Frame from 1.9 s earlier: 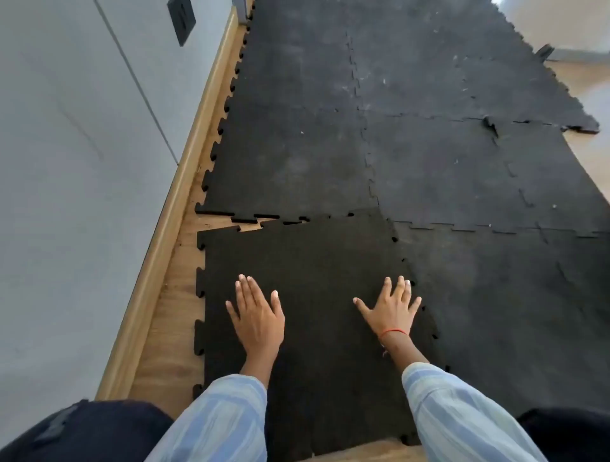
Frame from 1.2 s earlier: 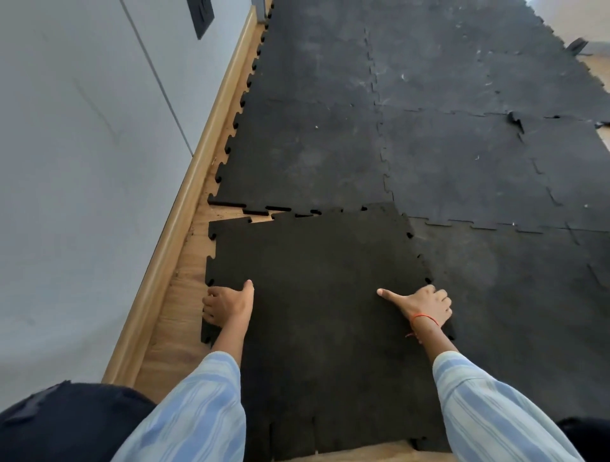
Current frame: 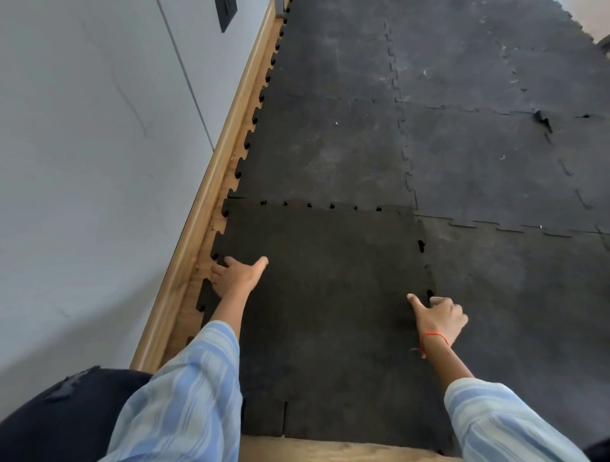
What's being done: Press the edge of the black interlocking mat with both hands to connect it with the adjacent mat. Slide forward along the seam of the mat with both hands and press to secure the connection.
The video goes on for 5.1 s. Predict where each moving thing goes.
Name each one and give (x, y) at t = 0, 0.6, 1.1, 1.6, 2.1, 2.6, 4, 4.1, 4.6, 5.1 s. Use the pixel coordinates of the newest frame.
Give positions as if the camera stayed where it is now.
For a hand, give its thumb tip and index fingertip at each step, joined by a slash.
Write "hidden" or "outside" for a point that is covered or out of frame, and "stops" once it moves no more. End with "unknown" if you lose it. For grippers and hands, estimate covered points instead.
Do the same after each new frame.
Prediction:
left hand: (264, 259)/(224, 256) (262, 263)/(223, 262) (268, 268)/(225, 263) (311, 287)/(275, 272) (353, 306)/(326, 280) (352, 306)/(326, 279) (353, 305)/(326, 281) (353, 305)/(326, 281) (353, 298)/(331, 273) (349, 282)/(333, 260)
right hand: (410, 294)/(434, 301) (399, 308)/(429, 319) (400, 318)/(435, 318) (399, 325)/(437, 314) (406, 333)/(453, 330) (399, 333)/(447, 328) (407, 358)/(435, 342) (405, 367)/(429, 349) (400, 324)/(420, 306) (394, 286)/(417, 266)

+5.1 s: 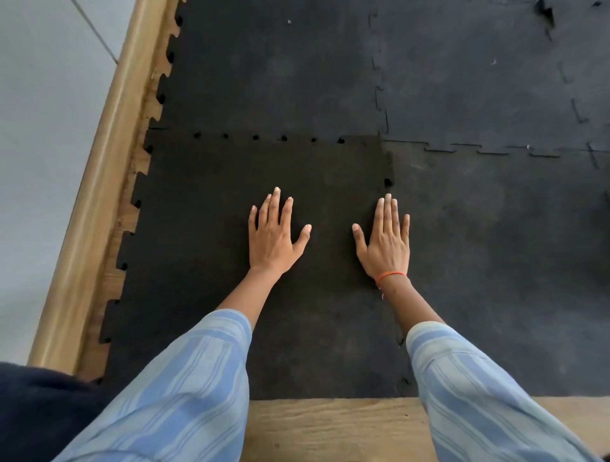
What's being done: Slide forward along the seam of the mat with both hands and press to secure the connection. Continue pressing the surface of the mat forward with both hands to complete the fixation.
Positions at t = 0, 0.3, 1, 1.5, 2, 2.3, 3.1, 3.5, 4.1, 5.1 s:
left hand: (305, 226)/(286, 201) (299, 215)/(284, 193) (297, 216)/(283, 193) (297, 214)/(282, 194) (293, 209)/(282, 190) (279, 199)/(270, 181) (244, 155)/(239, 130) (212, 150)/(192, 127) (261, 175)/(247, 149) (301, 238)/(288, 209)
right hand: (357, 226)/(384, 202) (352, 203)/(379, 179) (349, 180)/(379, 158) (345, 166)/(367, 144) (299, 157)/(303, 130) (291, 155)/(297, 129) (261, 169)/(262, 133) (281, 164)/(295, 132) (343, 164)/(363, 136) (365, 256)/(375, 237)

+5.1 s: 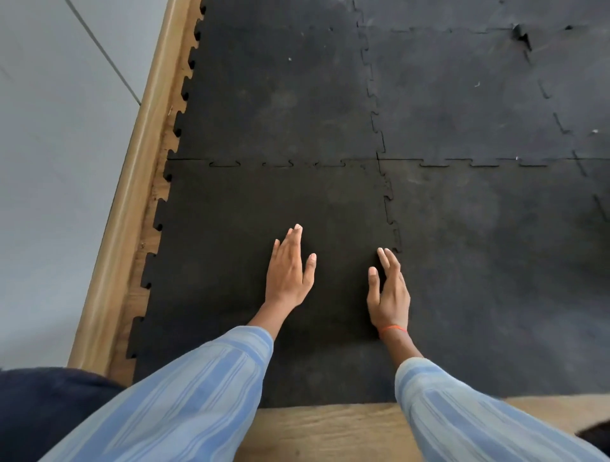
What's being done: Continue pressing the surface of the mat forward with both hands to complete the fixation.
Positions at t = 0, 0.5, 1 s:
left hand: (310, 253)/(297, 226) (317, 294)/(305, 268) (306, 305)/(293, 284)
right hand: (372, 266)/(380, 249) (372, 318)/(388, 295) (372, 326)/(385, 306)

